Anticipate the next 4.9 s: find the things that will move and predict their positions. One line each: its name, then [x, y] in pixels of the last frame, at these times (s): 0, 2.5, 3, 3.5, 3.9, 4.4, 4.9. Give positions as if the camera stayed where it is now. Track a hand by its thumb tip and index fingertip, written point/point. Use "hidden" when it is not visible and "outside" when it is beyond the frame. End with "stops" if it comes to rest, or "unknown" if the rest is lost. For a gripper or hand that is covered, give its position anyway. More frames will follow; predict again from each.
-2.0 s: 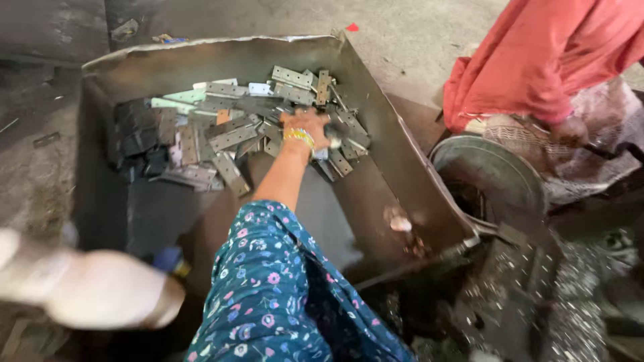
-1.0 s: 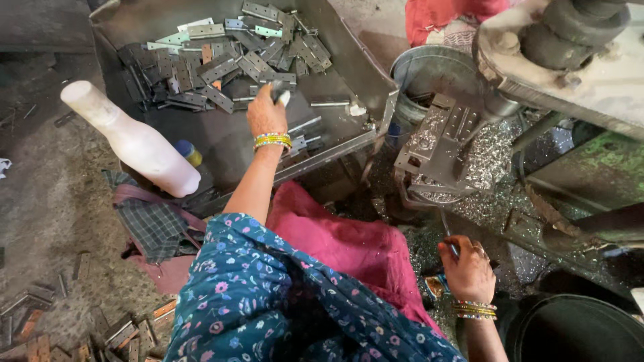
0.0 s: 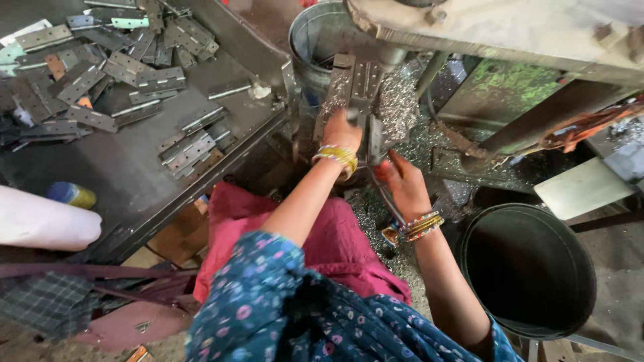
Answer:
bent metal lever handle: [385, 195] [385, 195] [385, 195] [369, 159] [372, 177] [378, 187] [370, 195]
left hand: [356, 126]/[352, 114] [201, 237]/[189, 219] outside/[195, 357] [312, 170]/[301, 158] [362, 124]/[355, 106] [352, 117]/[353, 104] [356, 108]/[356, 95]

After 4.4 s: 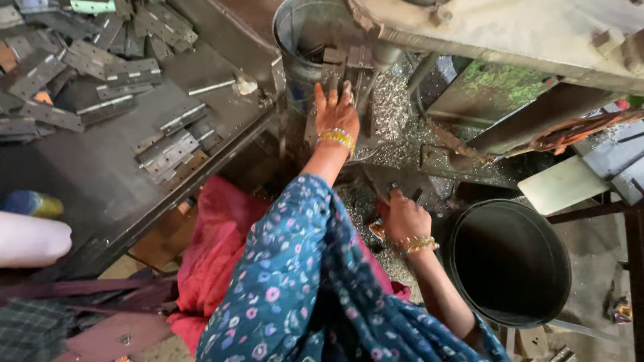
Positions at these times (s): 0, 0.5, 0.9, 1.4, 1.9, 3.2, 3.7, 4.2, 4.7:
bent metal lever handle: [376, 188] [369, 197] [371, 187] [371, 177] [370, 175] [367, 191] [371, 187] [367, 198] hidden
steel hinge: [341, 88] [340, 82] [338, 78] [339, 93] [351, 91] [342, 102] [342, 86] [336, 87] [339, 75]
left hand: [348, 114]/[348, 100] [352, 104]/[351, 90] [350, 101]/[350, 86] [356, 123]/[347, 105] [363, 104]/[359, 103] [357, 125]/[346, 112] [352, 110]/[347, 107] [349, 111]/[343, 96] [354, 104]/[347, 94]
right hand: [381, 211]/[393, 211] [369, 221]/[377, 216] [377, 205]/[390, 207] [387, 197]/[388, 188] [388, 192]/[389, 183] [375, 213]/[390, 210] [375, 209]/[386, 214] [366, 216]/[380, 218] [368, 222]/[375, 219]

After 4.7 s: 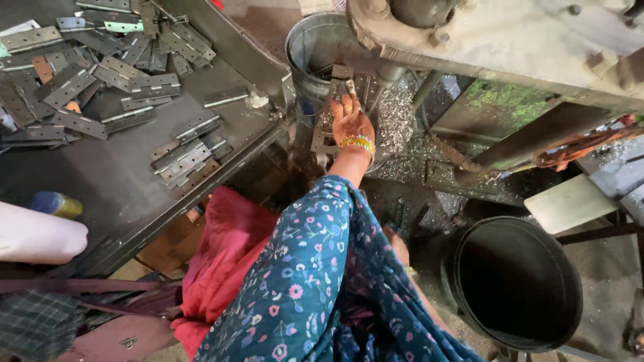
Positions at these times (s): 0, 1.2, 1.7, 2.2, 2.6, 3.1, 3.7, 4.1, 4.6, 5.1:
bent metal lever handle: hidden [374, 185] [401, 184] [381, 173] [377, 186] [376, 201] [372, 215] [372, 217] [372, 219] [381, 180]
steel hinge: hidden hidden [323, 184] [359, 124] [348, 129] [349, 122] [351, 113] [352, 106] [353, 97] [354, 154]
left hand: [361, 120]/[354, 110] [246, 113]/[251, 102] [323, 189]/[325, 179] [361, 130]/[356, 114] [356, 150]/[353, 148] [360, 144]/[353, 141] [361, 135]/[356, 127] [361, 124]/[357, 113] [363, 117]/[360, 104] [342, 171]/[346, 158]
right hand: [373, 236]/[380, 233] [389, 191]/[403, 188] [324, 209]/[331, 181] [380, 178]/[394, 163] [385, 200]/[396, 195] [379, 220]/[391, 223] [371, 228]/[383, 233] [371, 229]/[382, 233] [367, 232]/[380, 236] [382, 178]/[390, 173]

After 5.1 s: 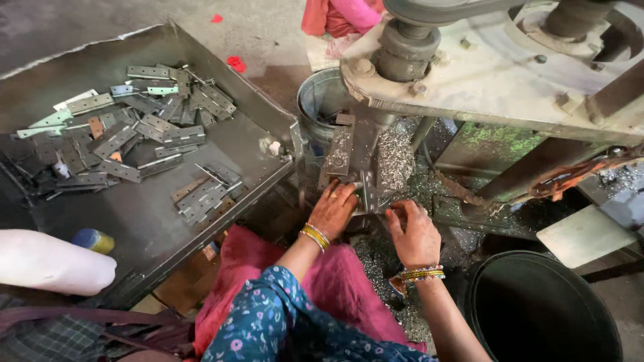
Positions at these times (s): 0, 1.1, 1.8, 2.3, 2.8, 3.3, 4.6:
bent metal lever handle: [387, 214] [388, 225] [384, 252] [385, 252] [385, 247] [391, 250] [387, 229]
steel hinge: [362, 191] [362, 156] [360, 163] [357, 155] [354, 144] [348, 150] hidden
left hand: [352, 207]/[355, 195] [370, 178]/[365, 174] [365, 181]/[359, 170] [367, 168]/[363, 158] [363, 170]/[360, 163] [361, 167]/[361, 159] [359, 172]/[361, 163]
right hand: [388, 212]/[396, 207] [396, 225]/[402, 222] [380, 263]/[392, 267] [383, 263]/[393, 268] [383, 265]/[396, 269] [389, 268]/[396, 273] [398, 232]/[410, 229]

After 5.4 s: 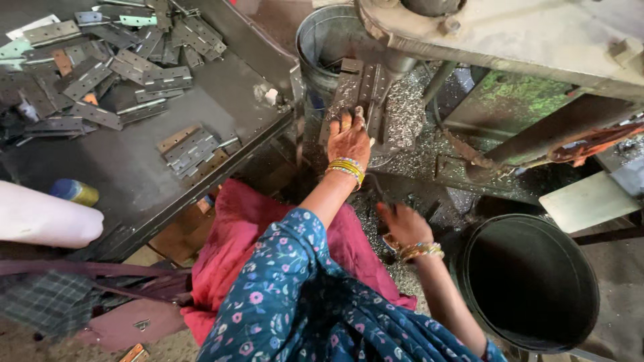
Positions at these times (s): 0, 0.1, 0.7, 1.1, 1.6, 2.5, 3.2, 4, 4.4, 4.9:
bent metal lever handle: [380, 192] [380, 192] [381, 207] [381, 209] [379, 208] [387, 188] [380, 210] [380, 211] [383, 207] [391, 202]
steel hinge: [356, 115] [357, 114] [357, 105] [359, 95] [361, 91] [363, 112] [356, 115] [356, 98] [357, 88] hidden
left hand: [370, 138]/[360, 120] [365, 137]/[360, 133] [372, 128]/[366, 114] [367, 117]/[363, 99] [370, 108]/[368, 102] [370, 126]/[363, 124] [367, 137]/[359, 127] [367, 121]/[363, 115] [372, 113]/[368, 105] [255, 131]/[253, 125]
right hand: [382, 224]/[388, 212] [383, 212]/[394, 223] [377, 218]/[388, 223] [378, 220]/[389, 224] [372, 227]/[386, 231] [397, 188]/[409, 184] [374, 226]/[386, 228] [377, 228]/[389, 230] [382, 220]/[398, 226] [410, 192]/[422, 188]

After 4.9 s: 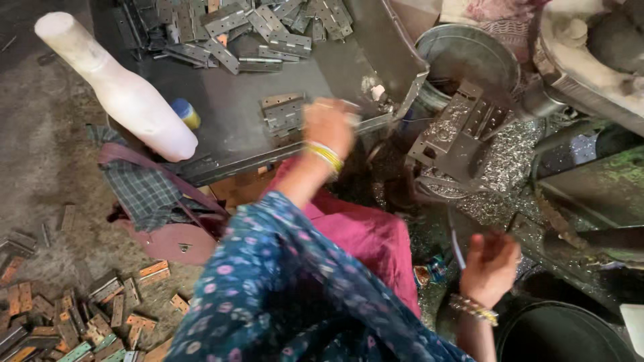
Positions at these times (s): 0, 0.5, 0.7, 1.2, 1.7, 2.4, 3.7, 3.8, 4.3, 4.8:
bent metal lever handle: [455, 241] [455, 241] [455, 241] [455, 241] [455, 244] [433, 244] [434, 242] [439, 238] [441, 231] [464, 225]
steel hinge: hidden hidden hidden [275, 107] [457, 162] [449, 142] [456, 125] [456, 126] [460, 119] [475, 123]
left hand: [348, 119]/[347, 113] [288, 118]/[271, 100] [289, 121]/[275, 91] [285, 115]/[275, 100] [464, 186]/[466, 173] [454, 169]/[452, 156] [457, 149]/[461, 134] [458, 149]/[459, 137] [462, 141]/[467, 126] [484, 153]/[486, 138]
right hand: [474, 236]/[489, 238] [475, 235]/[488, 235] [471, 236]/[481, 234] [468, 236]/[478, 232] [462, 239]/[474, 239] [418, 253]/[429, 262] [419, 252]/[429, 261] [427, 251]/[439, 263] [437, 250]/[458, 253] [473, 223]/[481, 222]

